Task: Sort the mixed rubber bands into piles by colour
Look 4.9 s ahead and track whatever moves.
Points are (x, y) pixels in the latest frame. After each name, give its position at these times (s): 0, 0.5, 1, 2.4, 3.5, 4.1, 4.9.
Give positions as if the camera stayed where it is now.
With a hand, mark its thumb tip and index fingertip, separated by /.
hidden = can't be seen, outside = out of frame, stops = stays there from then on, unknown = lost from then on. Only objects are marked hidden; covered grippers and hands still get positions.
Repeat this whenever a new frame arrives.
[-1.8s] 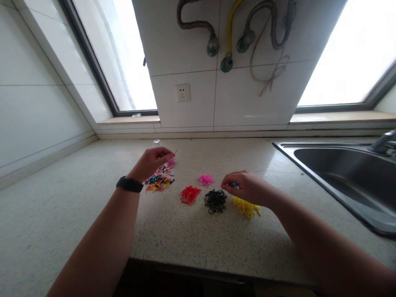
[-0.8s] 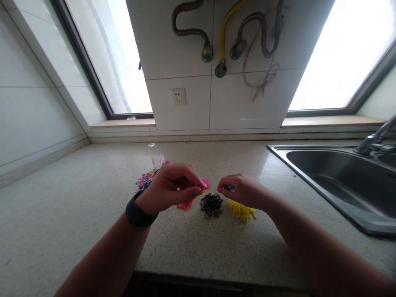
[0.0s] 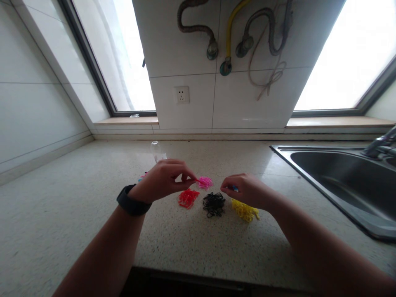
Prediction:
left hand: (195, 182)/(195, 182) (197, 189)/(197, 189) (190, 188)/(191, 187) (171, 162)/(167, 171) (161, 151)/(165, 163) (160, 150)/(164, 163) (163, 153)/(166, 164)
right hand: (224, 190)/(223, 192) (225, 190)/(224, 192) (225, 190)/(224, 192) (226, 190)/(224, 192) (178, 177)/(177, 176) (174, 175)/(175, 176) (229, 166)/(227, 167)

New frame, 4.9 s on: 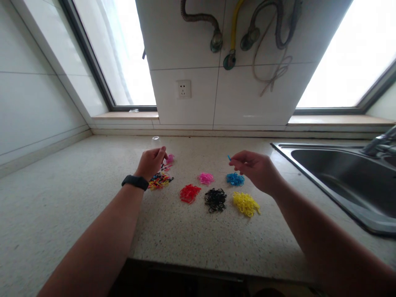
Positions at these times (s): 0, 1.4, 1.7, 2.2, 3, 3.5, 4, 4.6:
blue rubber band: (230, 158) (240, 172) (238, 169) hidden hidden hidden hidden hidden
left hand: (165, 149)/(167, 160) (167, 151)/(168, 162) (168, 151)/(168, 162) (168, 152)/(168, 162) (166, 150)/(167, 160) (166, 163)/(164, 166) (166, 168)/(166, 167) (165, 167)/(164, 167)
right hand: (232, 162)/(230, 163) (245, 175)/(248, 171) (243, 172)/(245, 168) (242, 172)/(241, 172) stops

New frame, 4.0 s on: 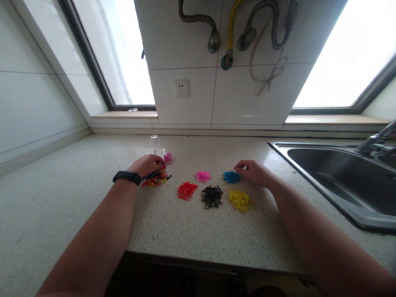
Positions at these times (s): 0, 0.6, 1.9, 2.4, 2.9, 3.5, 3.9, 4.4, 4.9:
pink rubber band: hidden hidden hidden (204, 164) (206, 162) (212, 176) hidden hidden hidden
left hand: (164, 166)/(164, 165) (163, 165)/(162, 165) (169, 163)/(165, 164) (201, 166)/(199, 169) (202, 166)/(201, 170) (209, 179)/(205, 180) (198, 173)/(197, 173) (196, 174)/(194, 174) (182, 158)/(180, 163)

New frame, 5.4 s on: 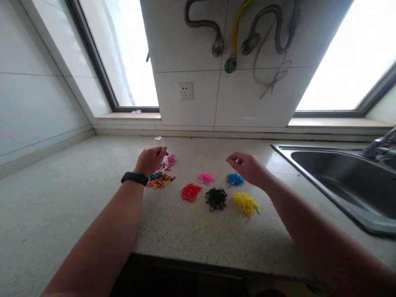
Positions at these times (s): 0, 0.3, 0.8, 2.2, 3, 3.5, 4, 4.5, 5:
left hand: (166, 148)/(167, 156) (167, 149)/(168, 156) (168, 150)/(169, 157) (170, 152)/(170, 158) (171, 153)/(170, 160) stops
right hand: (229, 161)/(227, 162) (190, 171)/(188, 171) (176, 175)/(176, 176) (227, 175)/(226, 174) (231, 174)/(232, 175) (232, 174)/(232, 174) stops

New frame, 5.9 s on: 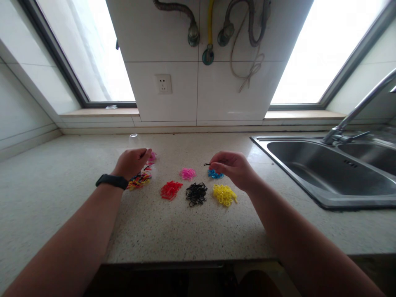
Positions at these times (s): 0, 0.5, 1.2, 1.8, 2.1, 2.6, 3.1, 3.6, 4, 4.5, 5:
black rubber band: (207, 164) (198, 183) hidden hidden hidden hidden hidden hidden hidden hidden hidden
black rubber band: hidden hidden hidden hidden hidden hidden hidden (153, 151) (147, 155) (169, 155) (188, 157)
yellow rubber band: hidden hidden hidden hidden hidden hidden hidden hidden hidden (166, 160) (187, 164)
left hand: (151, 151)/(151, 158) (152, 152)/(152, 159) (146, 146)/(147, 155) (140, 159)/(139, 162) (140, 165)/(139, 165) (140, 164)/(139, 165) (146, 158)/(144, 160) (153, 152)/(153, 155) (152, 155)/(150, 159) (169, 156)/(167, 159) (189, 158)/(187, 159)
right hand: (209, 166)/(210, 165) (200, 183)/(201, 184) (205, 180)/(204, 181) (207, 174)/(207, 176) (207, 174)/(207, 176) (207, 175)/(207, 176) (207, 175)/(207, 177) (207, 175)/(208, 177) (207, 175)/(207, 177) (207, 175)/(207, 177) (203, 171)/(203, 174)

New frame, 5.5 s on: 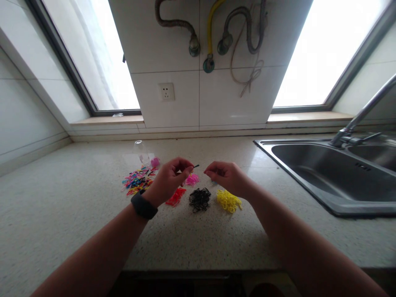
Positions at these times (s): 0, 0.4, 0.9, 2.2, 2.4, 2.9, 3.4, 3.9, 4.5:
black rubber band: (196, 167) (199, 172) (201, 175) (211, 172) hidden hidden hidden hidden hidden
yellow rubber band: hidden hidden hidden (191, 173) (191, 174) (193, 176) (199, 178) (199, 176) (206, 165)
left hand: (193, 170)/(191, 168) (193, 177)/(194, 176) (194, 180)/(197, 177) (191, 175)/(190, 172) (191, 174)/(191, 171) (194, 173)/(193, 170) (198, 176)/(198, 174) (197, 177)/(197, 172) (193, 171)/(187, 168)
right hand: (206, 174)/(205, 177) (206, 174)/(205, 176) (205, 177)/(205, 179) (218, 173)/(215, 172) (221, 174)/(218, 174) (210, 173)/(210, 174) (200, 181)/(201, 180) (203, 178)/(202, 178) (209, 169)/(210, 170)

